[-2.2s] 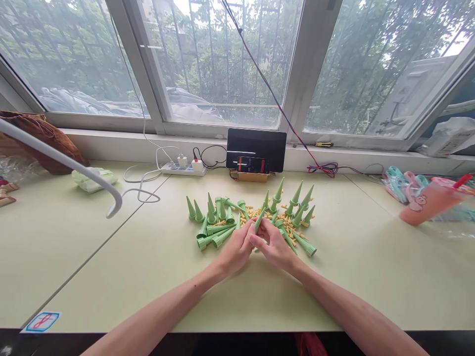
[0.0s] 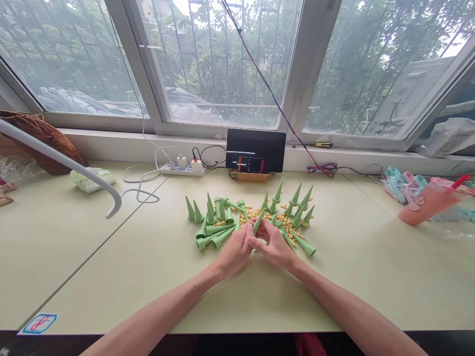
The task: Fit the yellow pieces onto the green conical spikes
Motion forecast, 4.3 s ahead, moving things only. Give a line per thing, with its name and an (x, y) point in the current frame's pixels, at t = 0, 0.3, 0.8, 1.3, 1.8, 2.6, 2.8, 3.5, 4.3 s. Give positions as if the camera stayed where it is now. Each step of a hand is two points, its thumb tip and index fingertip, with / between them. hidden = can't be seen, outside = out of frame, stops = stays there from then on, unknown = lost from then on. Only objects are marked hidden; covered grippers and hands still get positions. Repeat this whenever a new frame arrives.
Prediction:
green conical spike: (258, 222) (256, 221) (257, 223) (257, 223) (256, 219) (249, 220) (253, 223) (254, 223) (253, 230)
left hand: (254, 225)/(265, 229) (255, 226)/(260, 235) (255, 225)/(263, 230) (254, 225)/(263, 228) (254, 225)/(259, 235) (247, 219)/(252, 227) stops
right hand: (248, 240)/(247, 227) (250, 237)/(250, 235) (248, 239)/(248, 230) (248, 240)/(248, 230) (249, 237)/(248, 233) (256, 225)/(253, 220) (258, 222)/(257, 220) (261, 223)/(258, 222) (262, 227)/(259, 225)

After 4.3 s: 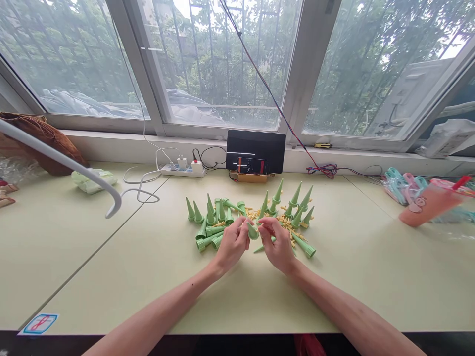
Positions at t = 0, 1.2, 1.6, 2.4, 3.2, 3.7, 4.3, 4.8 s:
green conical spike: (252, 230) (253, 233) (256, 238) (256, 232) (262, 234) (265, 240) stops
left hand: (250, 221)/(252, 230) (253, 224)/(253, 229) (255, 227)/(253, 225) (257, 232)/(257, 227) (267, 240)/(260, 220) (264, 238)/(264, 225) (265, 240)/(264, 229) (262, 236)/(261, 227)
right hand: (262, 227)/(259, 226) (262, 225)/(260, 226) (262, 224)/(261, 224) (263, 219)/(262, 223) (264, 216)/(264, 221) (259, 221)/(259, 221) stops

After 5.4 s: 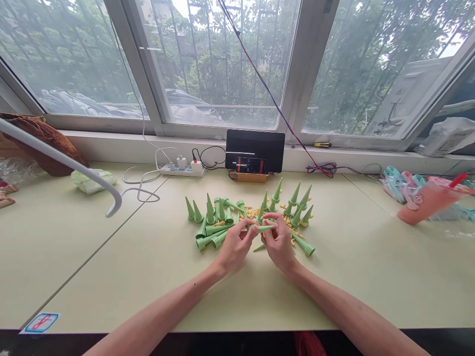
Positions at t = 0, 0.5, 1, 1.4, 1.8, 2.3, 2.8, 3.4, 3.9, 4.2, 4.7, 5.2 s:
green conical spike: (260, 228) (260, 231) (259, 232) (260, 232) (259, 234) (260, 235) (260, 237) (258, 229) (257, 233) (258, 237) stops
left hand: (258, 227)/(258, 230) (254, 221)/(254, 222) (257, 224)/(254, 229) (258, 225)/(254, 231) (257, 224)/(252, 240) (260, 225)/(253, 240) (261, 231)/(252, 236) (261, 233)/(256, 233) (259, 231)/(257, 220) (258, 230)/(259, 226) (259, 229)/(256, 226) (260, 229)/(256, 230)

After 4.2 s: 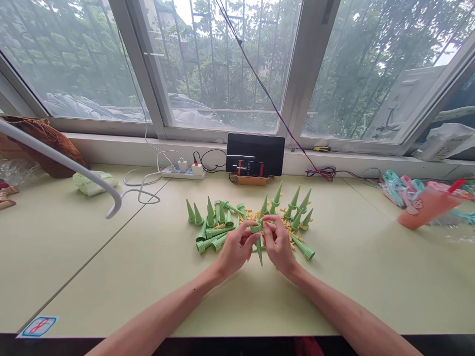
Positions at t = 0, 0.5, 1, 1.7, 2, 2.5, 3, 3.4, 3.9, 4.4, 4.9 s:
left hand: (259, 233)/(259, 229) (259, 232)/(257, 229) (260, 232)/(256, 233) (260, 232)/(255, 233) (260, 231)/(255, 233) (261, 231)/(257, 234) (260, 229)/(256, 233) (258, 228)/(254, 235) (259, 227)/(256, 232) (260, 230)/(255, 231) (260, 234)/(257, 239)

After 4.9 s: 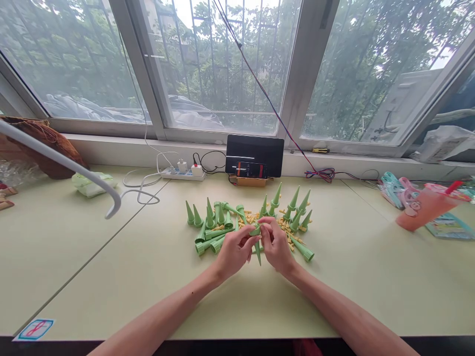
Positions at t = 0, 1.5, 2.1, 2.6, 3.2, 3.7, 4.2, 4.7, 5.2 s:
right hand: (261, 227)/(258, 226) (266, 221)/(273, 247) (265, 223)/(273, 247) (267, 223)/(276, 244) (266, 224)/(272, 248) (266, 223)/(276, 246) (262, 222)/(271, 248) stops

